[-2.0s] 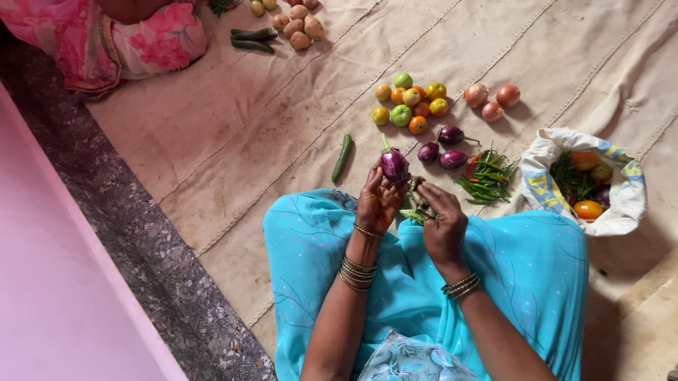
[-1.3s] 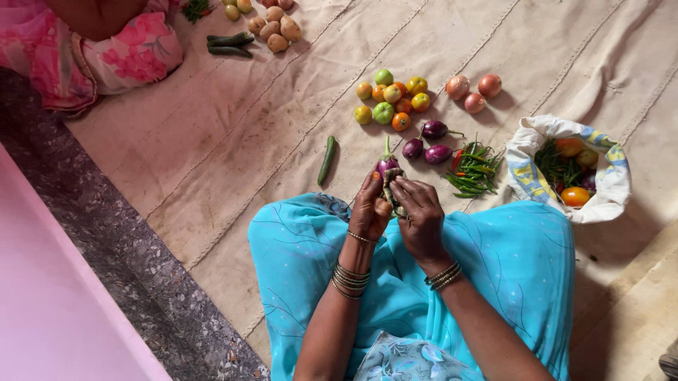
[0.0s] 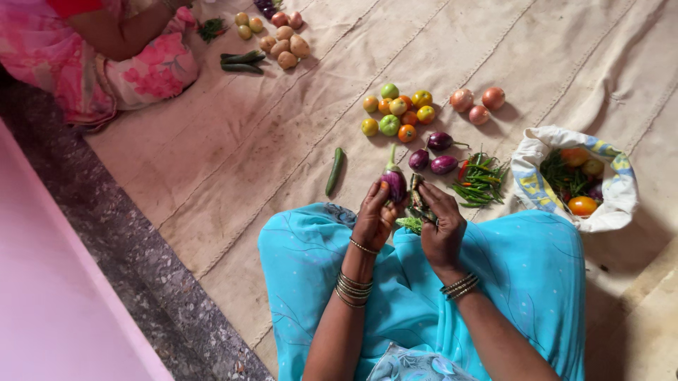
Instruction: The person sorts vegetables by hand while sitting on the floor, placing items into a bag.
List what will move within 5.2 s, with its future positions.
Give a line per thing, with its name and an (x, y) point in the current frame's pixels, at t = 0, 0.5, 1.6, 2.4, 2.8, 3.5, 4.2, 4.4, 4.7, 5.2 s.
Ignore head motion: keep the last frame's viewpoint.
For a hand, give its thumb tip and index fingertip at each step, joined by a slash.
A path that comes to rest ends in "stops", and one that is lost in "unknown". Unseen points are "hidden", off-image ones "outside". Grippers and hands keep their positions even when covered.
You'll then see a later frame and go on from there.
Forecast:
purple eggplant with green stem: (394, 185) (394, 184) (396, 191) (428, 186) (423, 188) (415, 192) stops
checkered cloth: (417, 201) (402, 207) (414, 207) (497, 185) (496, 180) (539, 179) (515, 189) (476, 196) (430, 203) (412, 206)
left hand: (383, 185)/(390, 175) (382, 187)/(396, 181) (393, 199)/(392, 182) (429, 193)/(429, 174) (419, 194)/(427, 182) (392, 191)/(385, 179) (475, 244)/(473, 233) (495, 232)/(493, 216) (585, 223)/(586, 210) (561, 204)/(560, 201)
right hand: (432, 219)/(421, 184) (416, 230)/(401, 200) (427, 229)/(418, 192) (504, 190)/(512, 179) (504, 188)/(511, 177) (542, 187)/(553, 178) (521, 195)/(530, 185) (485, 195)/(489, 184) (435, 196)/(430, 184) (417, 204)/(415, 191)

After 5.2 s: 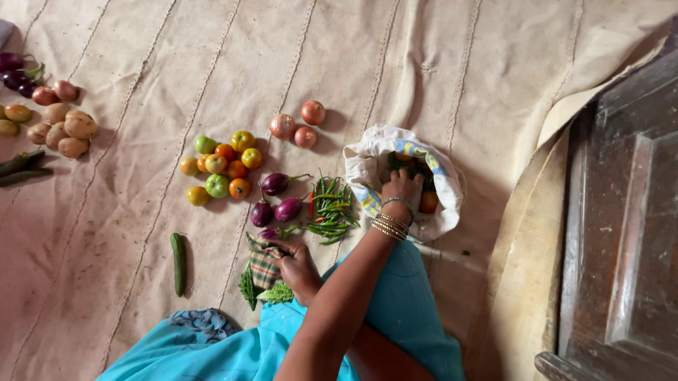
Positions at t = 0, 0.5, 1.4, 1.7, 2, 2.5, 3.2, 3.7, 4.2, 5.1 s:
checkered cloth: (265, 264) (264, 260) (266, 264) (267, 262) (266, 269) (282, 284) (274, 287) (252, 295) (246, 300) (263, 269)
dark purple eggplant: hidden hidden hidden hidden (405, 175) (415, 162) stops
left hand: (416, 185)/(416, 181) (439, 210)/(439, 184) (432, 199)/(431, 178) (408, 175)/(399, 157) (403, 223)/(391, 194) outside/(374, 369) (380, 218)/(376, 208) (405, 167)/(404, 170) (407, 159)/(404, 155) (302, 271)/(308, 251)
right hand: (269, 259)/(263, 245) (273, 258)/(268, 242) (274, 262)/(272, 245) (274, 261)/(271, 246) (272, 262)/(262, 245) (284, 273)/(275, 264) (268, 273)/(262, 267) (253, 287)/(245, 278) (247, 292)/(238, 283) (288, 256)/(288, 233)

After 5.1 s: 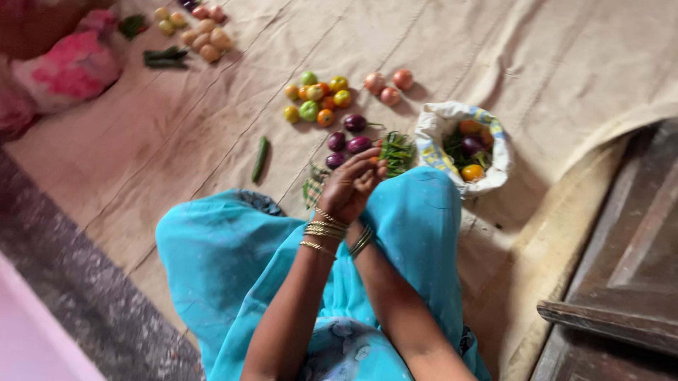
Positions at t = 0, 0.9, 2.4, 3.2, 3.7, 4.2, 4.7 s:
checkered cloth: (315, 188) (374, 145) (358, 181) (333, 173) (328, 179) (321, 182) (335, 175)
green chili: hidden (261, 167) (339, 167) (336, 164) (335, 156) (331, 152) (345, 160)
left hand: (368, 160)/(376, 151) (258, 181)/(261, 167) (331, 179)/(338, 166) (337, 172)/(344, 161) (331, 164)/(338, 150) (326, 158)/(332, 146) (347, 173)/(350, 158)
right hand: (338, 184)/(344, 167) (378, 152)/(385, 138) (370, 188)/(368, 165) (348, 186)/(331, 160) (344, 197)/(325, 165) (339, 200)/(316, 168) (350, 195)/(332, 161)

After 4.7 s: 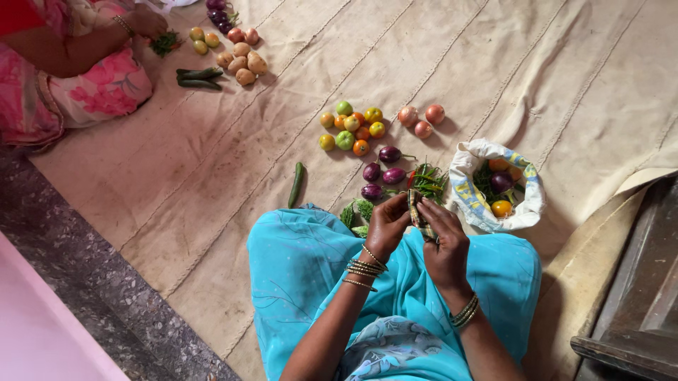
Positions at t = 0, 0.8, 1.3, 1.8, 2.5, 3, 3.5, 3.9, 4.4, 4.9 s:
checkered cloth: (418, 215) (421, 209) (413, 208) (414, 219) (432, 245) (414, 231) (406, 231) (422, 239) (413, 223) (401, 227)
green chili: (410, 195) hidden hidden hidden (434, 203) hidden hidden hidden hidden hidden
green chili: hidden hidden hidden hidden hidden hidden hidden (417, 201) (403, 205) (396, 204)
left hand: (413, 207)/(414, 192) (415, 209)/(419, 194) (408, 210)/(414, 198) (408, 207)/(414, 198) (441, 206)/(441, 200) (485, 198)/(484, 196) (489, 188)/(491, 188) (409, 200)/(415, 195) (395, 207)/(398, 202) (389, 204)/(396, 199)
right hand: (430, 233)/(419, 203) (433, 228)/(420, 197) (427, 228)/(412, 196) (432, 241)/(416, 208) (431, 255)/(426, 238) (419, 249)/(419, 232) (416, 250)/(416, 238) (426, 238)/(421, 224) (428, 237)/(415, 212) (421, 247)/(402, 218)

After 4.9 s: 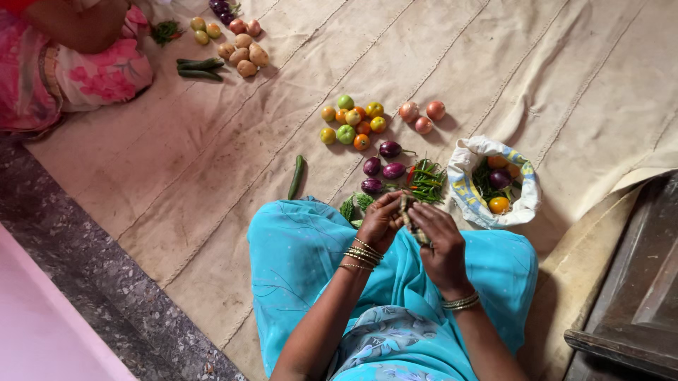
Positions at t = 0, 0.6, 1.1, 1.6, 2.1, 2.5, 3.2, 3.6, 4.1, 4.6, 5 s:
checkered cloth: (411, 219) (420, 225) (416, 224) (415, 224) (420, 231) (421, 247) (403, 241) (395, 249) (397, 246) (419, 246) (437, 246)
green chili: (406, 198) (413, 204) (414, 205) (414, 205) (415, 205) (421, 203) hidden hidden hidden hidden hidden
green chili: hidden hidden hidden hidden hidden hidden hidden hidden hidden (454, 198) (417, 199)
left hand: (399, 198)/(406, 193) (407, 198)/(415, 194) (406, 195)/(411, 192) (407, 199)/(413, 194) (407, 200)/(411, 195) (419, 203)/(418, 201) (490, 214)/(497, 205) (488, 214)/(485, 214) (484, 209)/(490, 201) (447, 198)/(447, 191) (412, 202)/(412, 194)
right hand: (430, 241)/(413, 210) (435, 246)/(420, 215) (433, 248)/(416, 216) (431, 249)/(414, 216) (435, 256)/(420, 225) (432, 261)/(419, 238) (405, 257)/(407, 241) (398, 263)/(395, 245) (400, 261)/(399, 242) (408, 260)/(405, 252) (443, 246)/(439, 235)

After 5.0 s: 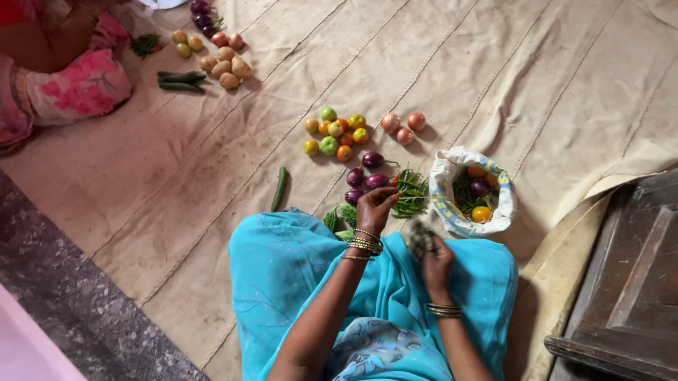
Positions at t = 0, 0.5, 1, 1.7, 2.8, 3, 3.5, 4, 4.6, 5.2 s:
checkered cloth: (421, 239) (412, 218) (424, 216) (380, 220) (389, 233) (381, 232) (381, 231) (380, 238) (380, 239) (390, 244)
green chili: (400, 195) (404, 211) (383, 211) hidden (378, 204) (379, 205) (378, 209) stops
left hand: (395, 198)/(395, 191) (401, 216)/(402, 209) (371, 203)/(378, 201) (373, 204)/(380, 199) (368, 199)/(374, 195) (370, 203)/(377, 198) (371, 204)/(378, 200) (371, 206)/(375, 200) (376, 207)/(380, 203) (367, 198)/(371, 194)
right hand: (427, 239)/(422, 229) (413, 225)/(411, 206) (429, 218)/(432, 202) (397, 236)/(375, 210) (403, 253)/(387, 223) (399, 252)/(378, 223) (398, 251)/(378, 221) (399, 260)/(378, 232) (398, 258)/(376, 230) (403, 264)/(388, 233)

